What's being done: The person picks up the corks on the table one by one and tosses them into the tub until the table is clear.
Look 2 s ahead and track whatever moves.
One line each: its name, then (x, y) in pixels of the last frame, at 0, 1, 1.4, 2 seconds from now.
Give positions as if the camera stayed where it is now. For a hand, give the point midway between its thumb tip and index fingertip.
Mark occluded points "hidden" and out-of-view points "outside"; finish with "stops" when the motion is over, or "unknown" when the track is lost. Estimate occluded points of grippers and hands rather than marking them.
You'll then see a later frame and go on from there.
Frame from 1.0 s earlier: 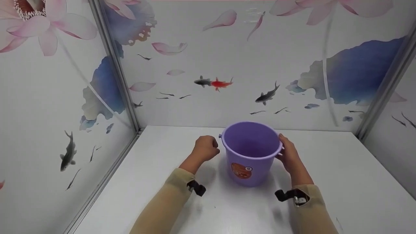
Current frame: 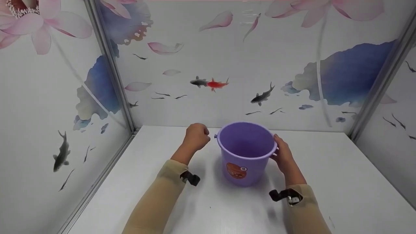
small cork: (207, 134) (217, 123) (224, 121) (234, 121)
left hand: (210, 137) (221, 124) (226, 122) (238, 123)

